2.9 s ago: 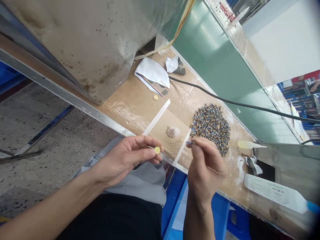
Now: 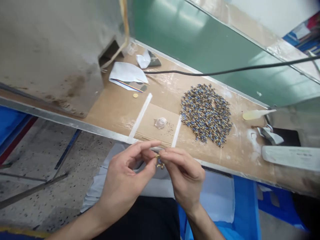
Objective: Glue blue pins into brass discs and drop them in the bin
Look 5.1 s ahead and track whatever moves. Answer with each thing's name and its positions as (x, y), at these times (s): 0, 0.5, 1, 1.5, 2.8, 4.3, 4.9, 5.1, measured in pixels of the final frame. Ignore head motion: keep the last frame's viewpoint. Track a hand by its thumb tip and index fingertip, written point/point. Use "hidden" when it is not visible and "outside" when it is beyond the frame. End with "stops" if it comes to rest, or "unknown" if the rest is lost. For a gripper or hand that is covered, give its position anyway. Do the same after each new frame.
brass disc: hidden hidden hidden hidden hidden (111, 153) (124, 152) (124, 152)
left hand: (158, 158)/(158, 144) (176, 177)/(172, 157) (170, 173)/(165, 156) (170, 166)/(165, 156) outside (115, 157)/(118, 150) (125, 154)/(133, 147) (125, 153)/(132, 147)
right hand: (164, 158)/(160, 157) (215, 178)/(213, 175) (204, 168)/(203, 170) (231, 179)/(225, 180) unknown

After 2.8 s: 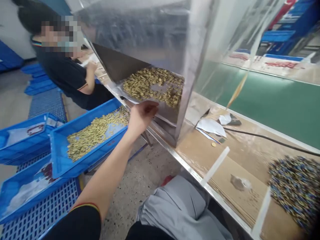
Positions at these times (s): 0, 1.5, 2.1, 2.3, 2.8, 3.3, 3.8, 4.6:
brass disc: hidden (192, 182) (206, 190) (205, 189) (206, 189) (224, 194) (231, 199) (231, 203)
blue pin: hidden (258, 184) (250, 181) (254, 181) (258, 184) (258, 199) (238, 200) (236, 205)
left hand: (156, 109)/(159, 105) (198, 189)/(195, 183) (210, 193)/(212, 189) (209, 192)/(211, 189) (210, 192)/(213, 188) (229, 198)/(233, 192) (235, 203)/(246, 194) (230, 205)/(243, 198)

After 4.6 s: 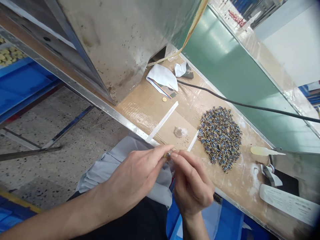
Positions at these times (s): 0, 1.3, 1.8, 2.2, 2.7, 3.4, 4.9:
brass disc: (166, 155) hidden (173, 161) (177, 167) (186, 175) hidden hidden
blue pin: (169, 157) (171, 166) (175, 168) (178, 175) (188, 184) hidden hidden
left hand: (164, 158)/(177, 148) (166, 164)/(177, 165) (168, 164)/(177, 161) (172, 168)/(177, 171) (179, 174)/(183, 179) unknown
right hand: (177, 161)/(172, 157) (173, 179)/(173, 175) (181, 168)/(180, 163) (180, 170)/(180, 169) (188, 178)/(189, 178) (205, 193)/(203, 195) (225, 168)/(217, 162)

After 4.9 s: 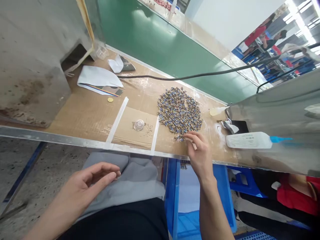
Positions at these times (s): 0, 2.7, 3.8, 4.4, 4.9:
brass disc: hidden (98, 158) (106, 149) (107, 148) (108, 146)
blue pin: hidden (173, 142) (139, 124) (138, 124) (142, 123)
left hand: (119, 172)/(118, 171) (106, 157)/(110, 152) (107, 148)/(113, 149) (109, 148)/(115, 144) (108, 147)/(117, 140)
right hand: (189, 140)/(183, 138) (176, 144)/(173, 143) (145, 123)/(140, 123) (144, 123)/(139, 122) (147, 121)/(143, 120)

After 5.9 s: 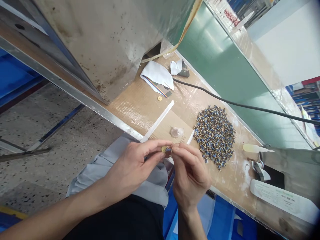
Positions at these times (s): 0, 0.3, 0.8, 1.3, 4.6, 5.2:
brass disc: (164, 149) (164, 150) (163, 152) (166, 159) hidden hidden
blue pin: (169, 151) (168, 151) (165, 155) (167, 162) hidden hidden
left hand: (168, 153)/(176, 142) (167, 154)/(176, 144) (164, 153)/(173, 146) (163, 159)/(175, 156) outside unknown
right hand: (173, 153)/(172, 151) (174, 154)/(172, 151) (173, 160)/(168, 155) (175, 165)/(177, 159) unknown

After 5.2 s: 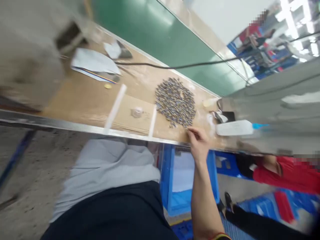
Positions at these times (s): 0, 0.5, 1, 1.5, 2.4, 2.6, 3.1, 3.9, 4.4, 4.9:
brass disc: hidden hidden (111, 142) (110, 129) (113, 131) (111, 130) (115, 130) (123, 131) stops
blue pin: hidden (193, 132) (163, 117) (141, 113) (137, 112) (137, 111) (143, 111) (125, 130) (123, 132) (123, 135)
right hand: (193, 131)/(191, 131) (196, 133)/(193, 131) (167, 118)/(167, 116) (146, 112)/(143, 109) (144, 111)/(138, 110) (144, 111)/(138, 109) (147, 110)/(144, 109) (132, 131)/(126, 128) (131, 133)/(124, 131) (132, 136)/(121, 134)

